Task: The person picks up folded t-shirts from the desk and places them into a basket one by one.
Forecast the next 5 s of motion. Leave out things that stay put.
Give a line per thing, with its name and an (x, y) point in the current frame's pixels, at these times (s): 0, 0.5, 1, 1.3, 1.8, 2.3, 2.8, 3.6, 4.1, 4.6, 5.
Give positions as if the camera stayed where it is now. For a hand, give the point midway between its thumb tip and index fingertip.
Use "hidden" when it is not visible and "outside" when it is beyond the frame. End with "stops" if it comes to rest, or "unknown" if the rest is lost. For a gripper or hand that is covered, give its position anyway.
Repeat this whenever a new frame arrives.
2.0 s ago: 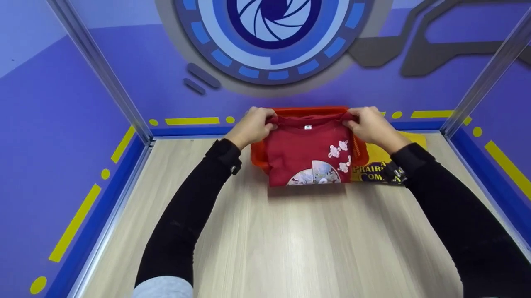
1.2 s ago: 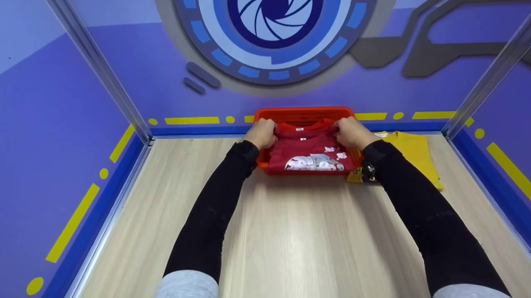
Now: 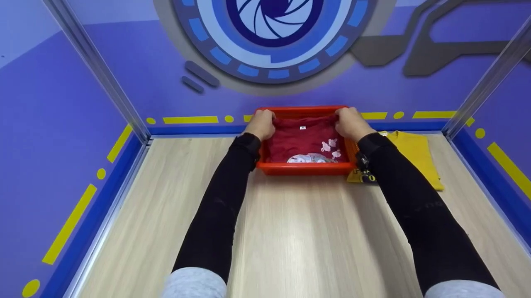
yellow folded t-shirt: (408, 155) (408, 155) (408, 155) (408, 155) (408, 155) (408, 155) (408, 155) (396, 160) (400, 178) (401, 204) (399, 213)
left hand: (277, 126) (277, 122) (288, 132) (296, 164) (296, 173) (301, 167) (288, 202) (292, 209) stops
right hand: (339, 125) (342, 125) (333, 139) (333, 162) (327, 168) (330, 169) (364, 186) (381, 166) (383, 183) (381, 205) (381, 214)

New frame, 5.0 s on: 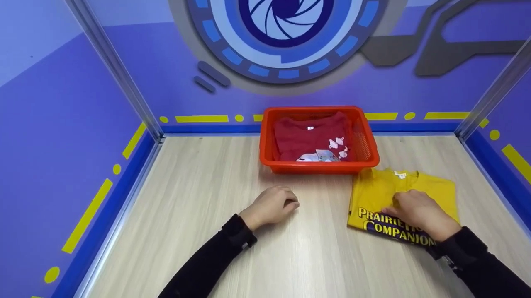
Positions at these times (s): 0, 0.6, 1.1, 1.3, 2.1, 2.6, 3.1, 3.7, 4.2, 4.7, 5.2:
yellow folded t-shirt: (404, 205) (395, 213) (378, 216) (367, 213) (341, 210) (329, 211) (316, 211) stops
left hand: (301, 207) (303, 205) (307, 204) (318, 207) (324, 214) (311, 215) (299, 214) (277, 185) (281, 186) (282, 186) (281, 181)
right hand: (389, 214) (381, 222) (367, 228) (358, 225) (359, 211) (347, 212) (334, 210) (354, 183) (353, 187) (353, 187) (362, 179)

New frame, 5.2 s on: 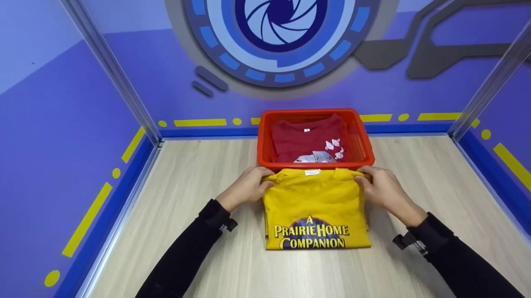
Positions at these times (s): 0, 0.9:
yellow folded t-shirt: (315, 209) (318, 168)
left hand: (279, 182) (279, 151)
right hand: (357, 179) (373, 149)

